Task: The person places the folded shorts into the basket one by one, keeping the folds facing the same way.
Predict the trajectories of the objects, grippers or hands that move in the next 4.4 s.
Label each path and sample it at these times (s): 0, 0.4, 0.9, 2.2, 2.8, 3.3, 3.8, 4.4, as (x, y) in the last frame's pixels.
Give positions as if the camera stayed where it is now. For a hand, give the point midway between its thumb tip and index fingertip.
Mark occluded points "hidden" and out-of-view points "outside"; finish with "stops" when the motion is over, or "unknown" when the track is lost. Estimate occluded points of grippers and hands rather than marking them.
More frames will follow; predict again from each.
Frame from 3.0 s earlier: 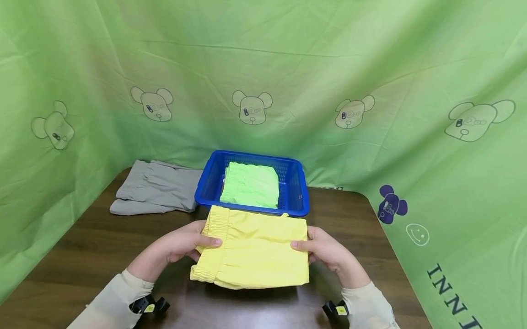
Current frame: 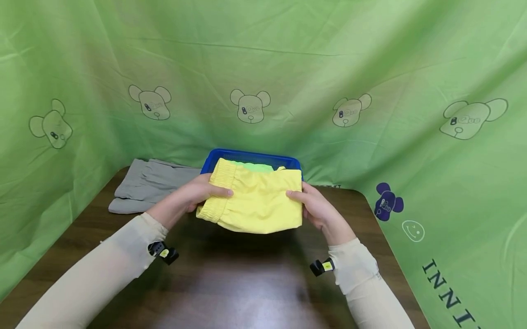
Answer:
folded yellow shorts: (254, 196) (254, 186) (254, 178) (255, 173) (252, 176) (253, 178) stops
left hand: (237, 188) (235, 179) (234, 170) (233, 165) (228, 169) (225, 167) (226, 172) (227, 174)
right hand: (291, 189) (292, 183) (292, 176) (290, 172) (288, 176) (289, 178) (291, 177) (293, 182)

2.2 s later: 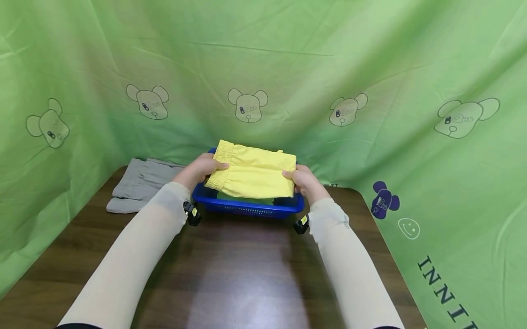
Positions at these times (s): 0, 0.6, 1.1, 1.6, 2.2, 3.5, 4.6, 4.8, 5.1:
left hand: (231, 164) (226, 168) (222, 167) (224, 171) (225, 173) (227, 180) (222, 174) stops
right hand: (288, 171) (285, 175) (287, 177) (289, 176) (290, 181) stops

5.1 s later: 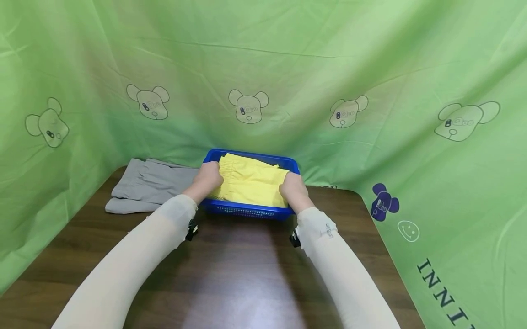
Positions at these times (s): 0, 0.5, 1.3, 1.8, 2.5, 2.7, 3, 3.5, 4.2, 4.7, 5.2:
left hand: (222, 174) (225, 175) (225, 189) (216, 198) (195, 206) (189, 205) (181, 203) (175, 199) (173, 187) (171, 184) (169, 191)
right hand: (289, 184) (288, 182) (286, 189) (290, 192) (278, 204) (273, 209) (261, 216) (242, 222) (219, 225) (207, 227) (199, 225)

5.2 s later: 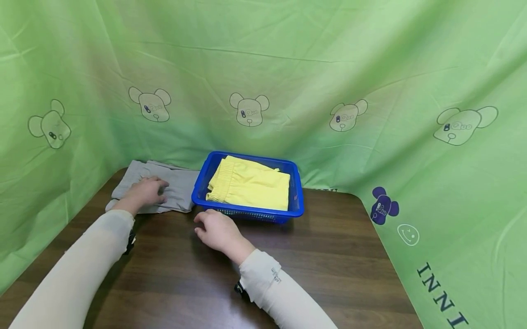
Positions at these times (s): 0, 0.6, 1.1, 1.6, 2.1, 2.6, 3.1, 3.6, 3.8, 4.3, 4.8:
folded gray shorts: (156, 187) (155, 188) (153, 191) (153, 195) (152, 201) (152, 204) (153, 206) (151, 209) (151, 211) (150, 215) (152, 219)
left hand: (169, 192) (170, 195) (169, 201) (170, 205) (170, 213) (169, 217) (168, 220) (165, 225) (164, 227) (162, 229) (162, 234)
right hand: (199, 227) (194, 225) (187, 225) (182, 225) (178, 222) (180, 222) (182, 227) (177, 232) (174, 235) (169, 242) (167, 249)

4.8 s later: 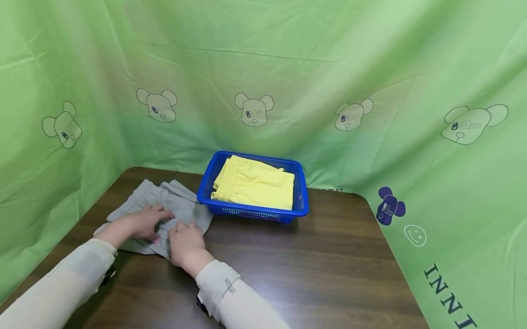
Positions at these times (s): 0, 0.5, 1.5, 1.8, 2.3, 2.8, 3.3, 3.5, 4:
folded gray shorts: (159, 217) (164, 222) (172, 232) (175, 234) (180, 238) (187, 243) (196, 247) (199, 248) (209, 251)
left hand: (169, 232) (170, 238) (180, 248) (183, 250) (189, 254) (198, 258) (208, 261) (211, 262) (221, 263)
right hand: (173, 247) (173, 255) (187, 266) (192, 270) (202, 273) (213, 276) (225, 278) (228, 279) (239, 280)

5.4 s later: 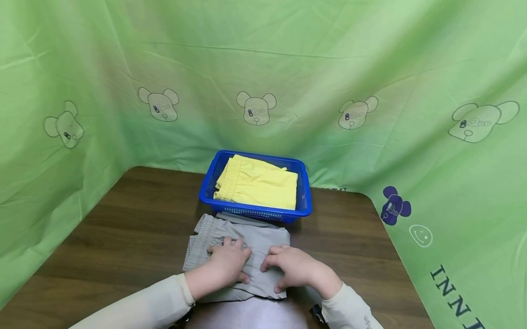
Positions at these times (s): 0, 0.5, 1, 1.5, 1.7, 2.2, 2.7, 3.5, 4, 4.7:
folded gray shorts: (238, 257) (246, 257) (252, 258) stops
left hand: (253, 271) (261, 271) (267, 271) (262, 271) (261, 270) (255, 271) (249, 271) (247, 273) (247, 272) (243, 251)
right hand: (274, 284) (282, 284) (288, 283) (289, 283) (289, 283) (289, 282) (287, 284) (286, 283) (284, 275) (291, 261)

